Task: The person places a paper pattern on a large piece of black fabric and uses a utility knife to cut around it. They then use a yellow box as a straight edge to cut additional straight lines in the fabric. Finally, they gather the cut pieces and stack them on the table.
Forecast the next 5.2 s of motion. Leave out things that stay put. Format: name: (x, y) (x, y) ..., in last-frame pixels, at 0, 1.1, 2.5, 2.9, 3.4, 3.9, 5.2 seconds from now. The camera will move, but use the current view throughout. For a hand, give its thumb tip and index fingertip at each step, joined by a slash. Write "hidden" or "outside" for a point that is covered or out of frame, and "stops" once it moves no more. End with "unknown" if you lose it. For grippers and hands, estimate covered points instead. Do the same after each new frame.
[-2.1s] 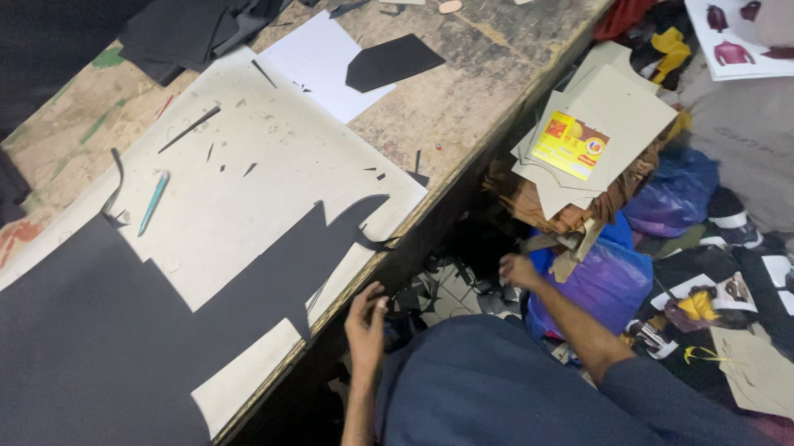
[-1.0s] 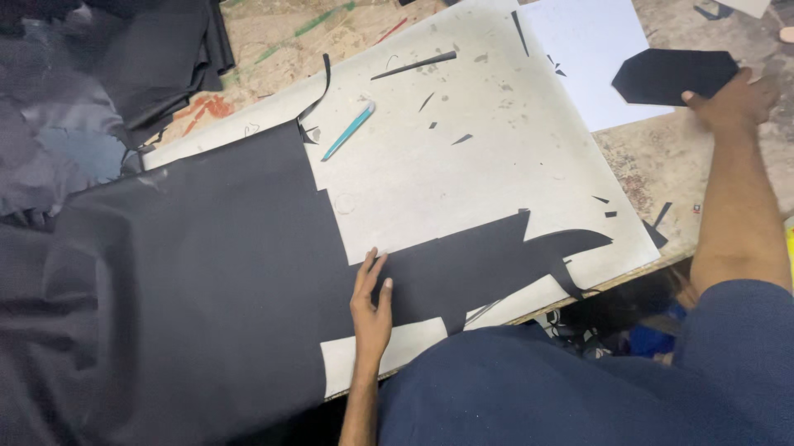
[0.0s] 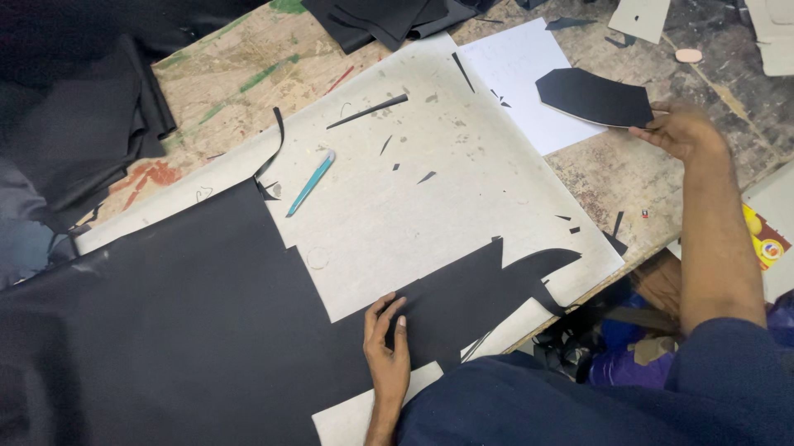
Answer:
white angular paper pattern: (595, 121) (763, 65) (464, 290) (462, 290) (465, 289) (456, 289) (442, 287)
black angular fabric piece: (593, 97) (581, 111) stops
left hand: (401, 319)/(403, 300) (387, 328)/(389, 309) (447, 332)/(431, 292) (447, 337)/(432, 292) (452, 329)/(436, 291) (465, 309)/(483, 255) (476, 283)/(435, 259)
right hand: (644, 116)/(639, 104) (752, 126)/(764, 102) (518, 308)/(512, 291) (520, 311)/(509, 290) (526, 310)/(511, 289) (530, 307)/(511, 287) (373, 152)/(370, 129)

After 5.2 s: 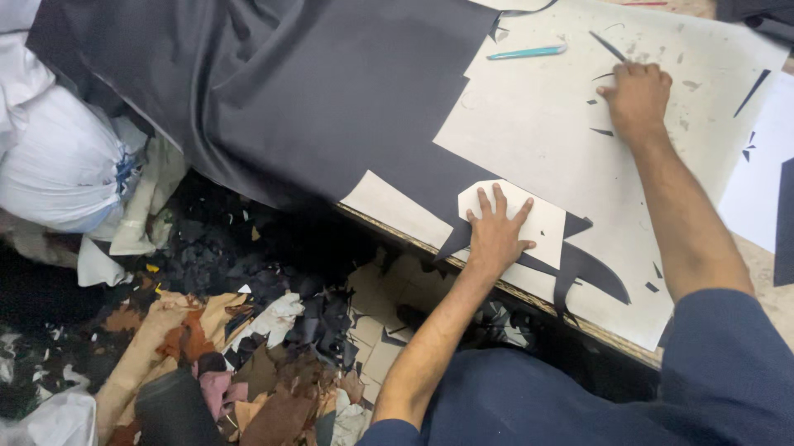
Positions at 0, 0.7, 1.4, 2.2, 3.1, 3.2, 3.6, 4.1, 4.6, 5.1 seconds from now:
teal utility knife: (526, 52) (526, 52) (604, 146) (575, 235) (598, 230) (600, 247) (646, 214) (488, 169) (503, 172) (546, 175)
white angular paper pattern: (511, 222) (509, 222) (507, 220) (518, 217) (517, 216) (516, 215) (512, 218) (517, 226) (525, 235) (524, 230)
curved black fabric offcut strip: hidden hidden hidden (590, 280) (590, 280) (591, 276) (527, 289) stops
left hand: (534, 248)/(531, 201) (532, 247)/(535, 204) (543, 263)/(547, 206) (551, 259)/(563, 216) (552, 264)/(562, 215) (552, 263)/(560, 215) (547, 257)/(555, 212) (546, 247)/(522, 220) (552, 257)/(521, 240) (551, 253)/(522, 199)
right hand: (594, 86)/(615, 69) (564, 101)/(556, 63) (619, 160)/(620, 153) (570, 240)/(576, 220) (594, 243)/(589, 220) (600, 264)/(592, 252) (645, 224)/(635, 208) (480, 188)/(464, 184) (486, 201)/(475, 195) (528, 188)/(520, 178)

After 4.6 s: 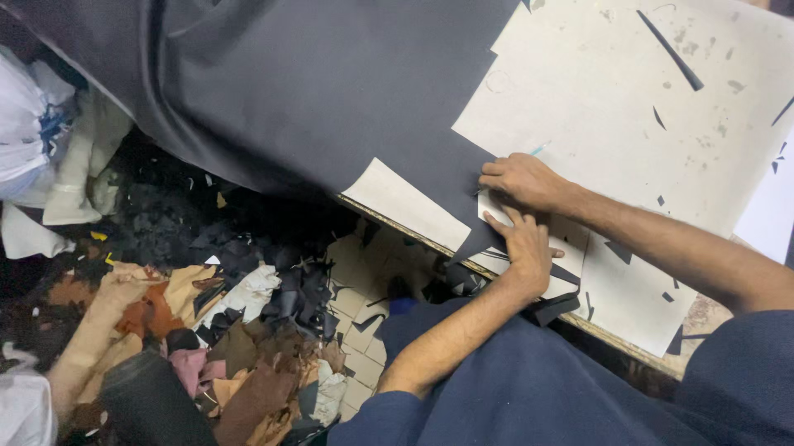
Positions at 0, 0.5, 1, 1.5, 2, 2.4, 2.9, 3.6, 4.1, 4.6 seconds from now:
teal utility knife: (521, 162) (567, 170) (556, 179) (672, 194) (485, 206) (488, 242) (524, 217) (615, 283) (654, 254) (654, 254)
white angular paper pattern: (533, 228) (536, 225) (534, 230) (536, 221) (541, 223) (546, 226) (547, 217) (532, 214) (533, 220) (452, 99)
black angular fabric piece: hidden hidden hidden hidden hidden hidden hidden hidden (551, 199) (527, 230)
left hand: (561, 253)/(528, 232) (562, 250)/(537, 192) (559, 256)/(523, 206) (548, 244)/(530, 190) (502, 188)/(549, 196) (549, 213)/(535, 201) (543, 213)/(524, 199) (499, 201)/(538, 192) (504, 219)/(534, 189) (438, 124)/(427, 115)
right hand: (497, 192)/(486, 184) (544, 181)/(536, 169) (528, 188)/(518, 178) (644, 190)/(632, 182) (482, 213)/(485, 201) (484, 235)/(489, 223) (513, 232)/(494, 217) (628, 285)/(599, 270) (591, 212)/(588, 202) (529, 221)/(539, 208)

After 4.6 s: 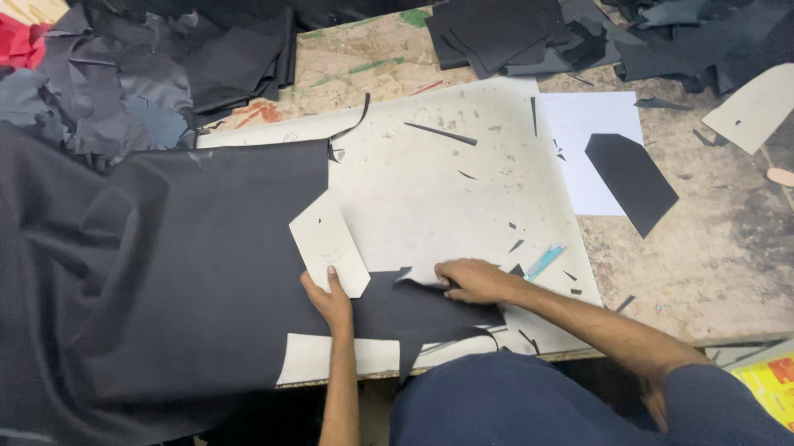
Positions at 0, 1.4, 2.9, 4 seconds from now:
white angular paper pattern: (329, 244) (331, 246) (435, 264) outside
black angular fabric piece: (449, 304) (634, 188) hidden hidden
left hand: (330, 268)/(319, 266) (331, 269)/(319, 268) (382, 275)/(380, 260) (366, 276)/(365, 267)
right hand: (445, 296)/(446, 280) (631, 182)/(652, 177) (433, 245)/(432, 226) (683, 408)/(686, 396)

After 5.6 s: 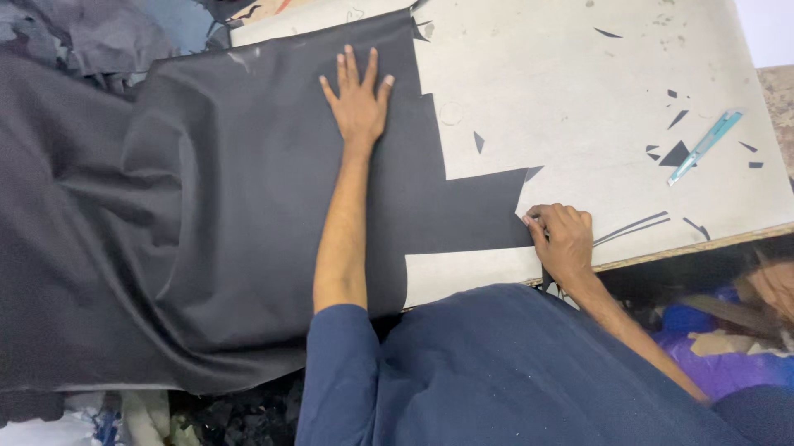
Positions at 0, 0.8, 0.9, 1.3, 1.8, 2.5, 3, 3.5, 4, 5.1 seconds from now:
teal utility knife: (705, 146) (705, 146) (705, 146) (705, 146) (705, 146) (705, 146) (705, 146) (705, 146) (670, 165) (545, 176)
curved black fabric offcut strip: hidden hidden hidden hidden hidden (533, 250) (546, 246) (610, 220) stops
right hand: (525, 221)/(531, 216) (523, 242)/(502, 231) (527, 244)/(503, 233) (540, 247)/(510, 235) (536, 241)/(508, 232) (553, 264)/(545, 249) (554, 243)/(529, 235) (735, 180)/(714, 177) (672, 158)/(654, 150) (529, 174)/(527, 172)

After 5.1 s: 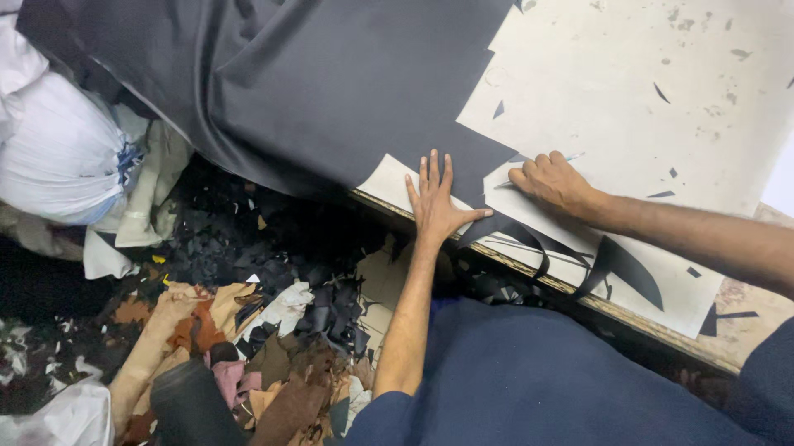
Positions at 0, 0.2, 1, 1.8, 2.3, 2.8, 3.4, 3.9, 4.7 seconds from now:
teal utility knife: (533, 177) (544, 196) (696, 244) hidden hidden (455, 198) (481, 218) (468, 217) (470, 219)
yellow printed cardboard template: outside outside outside outside (760, 149) (399, 112) (390, 98) stops
left hand: (492, 216)/(443, 154) (485, 205)/(443, 154) (461, 192)/(436, 158) (459, 200)/(435, 164) (441, 177)/(442, 160) (396, 132)/(414, 111) (402, 172)/(426, 144) (409, 171)/(436, 149) (407, 173)/(426, 155)
right hand: (530, 179)/(529, 176) (531, 198)/(534, 200) (693, 264)/(685, 256) outside unknown

